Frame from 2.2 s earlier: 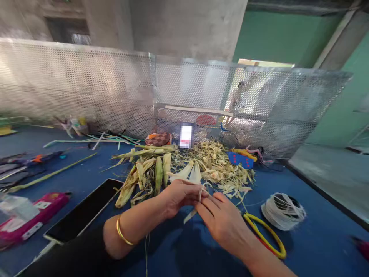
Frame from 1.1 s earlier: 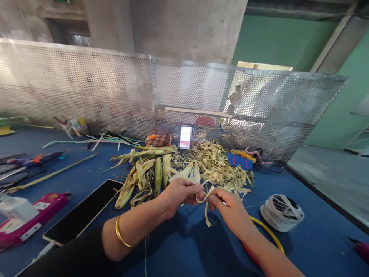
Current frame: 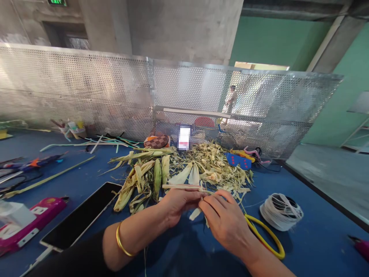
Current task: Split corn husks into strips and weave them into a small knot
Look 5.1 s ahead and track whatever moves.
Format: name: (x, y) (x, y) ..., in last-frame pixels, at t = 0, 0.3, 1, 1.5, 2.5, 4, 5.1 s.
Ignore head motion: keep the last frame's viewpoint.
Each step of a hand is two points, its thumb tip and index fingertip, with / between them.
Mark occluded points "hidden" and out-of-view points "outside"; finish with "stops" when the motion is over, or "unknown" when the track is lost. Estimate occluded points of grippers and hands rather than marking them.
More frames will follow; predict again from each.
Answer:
knotted corn husk strips: (201, 193) (201, 195) (203, 197) (205, 202) (201, 200) (210, 202) (206, 198)
left hand: (206, 196)/(205, 192) (204, 196)/(203, 191) (207, 191)/(203, 197) (207, 198)/(203, 204) (203, 190)/(203, 197) (213, 197)/(208, 202) (209, 204)/(210, 208)
right hand: (207, 208)/(198, 207) (206, 211)/(196, 209) (206, 201)/(209, 214) (208, 198)/(212, 210) (208, 202)/(204, 206) (209, 193)/(211, 202) (212, 194)/(209, 198)

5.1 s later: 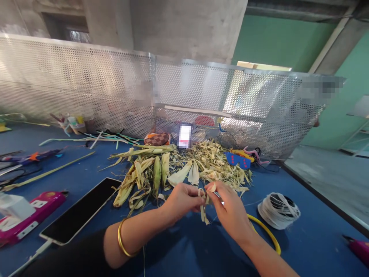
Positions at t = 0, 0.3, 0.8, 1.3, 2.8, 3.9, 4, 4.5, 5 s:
knotted corn husk strips: (205, 195) (206, 196) (203, 193) (202, 193) (206, 200) (204, 196) (204, 195) (205, 200) (208, 207)
left hand: (208, 201)/(209, 206) (212, 201)/(210, 206) (207, 190)/(202, 194) (203, 188)/(201, 192) (213, 200)/(209, 203) (210, 195)/(204, 197) (209, 194)/(206, 197) (205, 203)/(207, 213) (205, 214)/(206, 222)
right hand: (211, 192)/(208, 195) (211, 193)/(209, 196) (212, 191)/(209, 193) (207, 196)/(207, 201) (206, 191)/(209, 201) (210, 191)/(208, 199) (209, 193)/(210, 205) (207, 194)/(211, 204) (205, 200)/(209, 206)

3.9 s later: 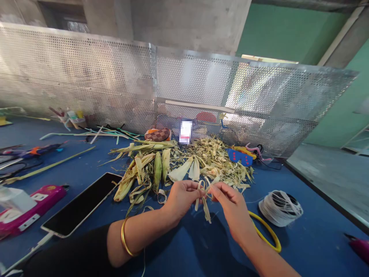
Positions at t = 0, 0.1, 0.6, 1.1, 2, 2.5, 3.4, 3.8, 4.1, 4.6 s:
knotted corn husk strips: (205, 192) (205, 191) (206, 196) (209, 203) (213, 208) (206, 195) (201, 194) (201, 195) (200, 191) (206, 197)
left hand: (211, 191)/(205, 193) (210, 190)/(206, 193) (206, 199)/(207, 209) (206, 209)/(207, 218) (222, 213)/(213, 218) (211, 195)/(207, 198) (210, 193)/(204, 198) (206, 189)/(203, 194) (205, 186)/(203, 189) (206, 192)/(204, 194)
right hand: (211, 187)/(209, 195) (210, 189)/(210, 201) (208, 190)/(212, 200) (206, 196)/(210, 202) (210, 188)/(212, 194) (214, 191)/(211, 184) (200, 208)/(194, 204) (191, 228)/(185, 221) (200, 211)/(198, 198) (211, 198)/(215, 209)

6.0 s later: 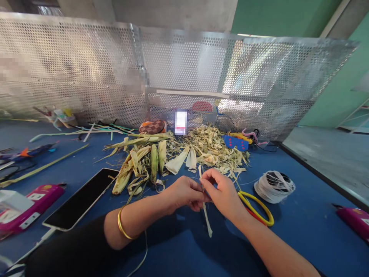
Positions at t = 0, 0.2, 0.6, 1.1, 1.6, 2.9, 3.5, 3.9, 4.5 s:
knotted corn husk strips: (204, 195) (205, 198) (202, 184) (200, 181) (201, 181) (205, 186) (208, 196) (207, 199) (204, 187)
left hand: (212, 202)/(206, 203) (213, 202)/(208, 203) (207, 181)/(201, 186) (205, 179)/(201, 181) (206, 178)/(202, 180) (209, 180)/(209, 186) (215, 200)/(211, 205) (215, 205)/(213, 208) (208, 180)/(205, 189)
right hand: (203, 179)/(204, 185) (204, 176)/(205, 183) (197, 198)/(188, 194) (197, 195)/(191, 193) (210, 169)/(209, 182) (213, 169)/(211, 178) (209, 174)/(206, 173) (202, 182)/(202, 187) (210, 185)/(201, 177)

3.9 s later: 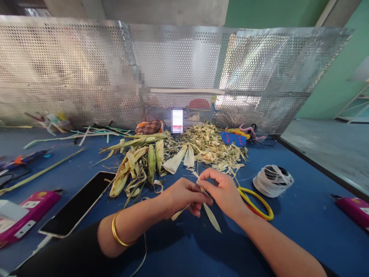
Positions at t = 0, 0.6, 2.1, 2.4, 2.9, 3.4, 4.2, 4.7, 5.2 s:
knotted corn husk strips: (205, 197) (201, 186) (197, 177) (198, 177) (201, 181) (197, 176) (198, 177) (196, 177) (199, 178)
left hand: (213, 203)/(212, 206) (205, 178)/(203, 187) (203, 173)/(197, 179) (203, 172)/(198, 181) (203, 183)/(202, 185) (200, 170)/(199, 176) (201, 176)/(199, 177) (200, 172)/(199, 177) (200, 172)/(202, 177)
right hand: (199, 180)/(200, 185) (207, 183)/(198, 175) (204, 178)/(213, 194) (203, 180)/(211, 194) (204, 173)/(203, 180) (205, 169)/(202, 172) (198, 179)/(196, 190) (195, 180)/(194, 187) (198, 180)/(192, 180)

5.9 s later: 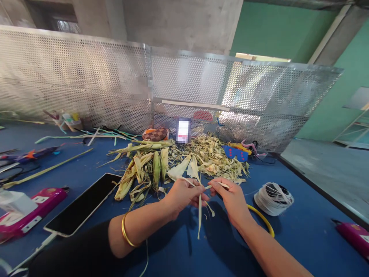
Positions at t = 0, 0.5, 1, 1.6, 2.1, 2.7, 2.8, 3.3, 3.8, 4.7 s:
knotted corn husk strips: (204, 190) (210, 188) (211, 191) (207, 196) (208, 200) (200, 188) (201, 187) (199, 188) (201, 189) (205, 189)
left hand: (209, 187)/(204, 191) (210, 196)/(214, 187) (212, 195)/(214, 188) (210, 195)/(209, 202) (218, 201)/(214, 211) (204, 183)/(206, 192) (202, 187)/(207, 191) (207, 184)/(205, 190) (209, 190)/(206, 195) (210, 190)/(207, 191)
right hand: (210, 181)/(209, 185) (213, 180)/(212, 183) (211, 181)/(210, 185) (225, 175)/(222, 176) (210, 185)/(213, 194) (207, 193)/(203, 196) (207, 192)/(204, 195) (206, 195)/(198, 193) (201, 204)/(195, 205) (205, 187)/(206, 194)

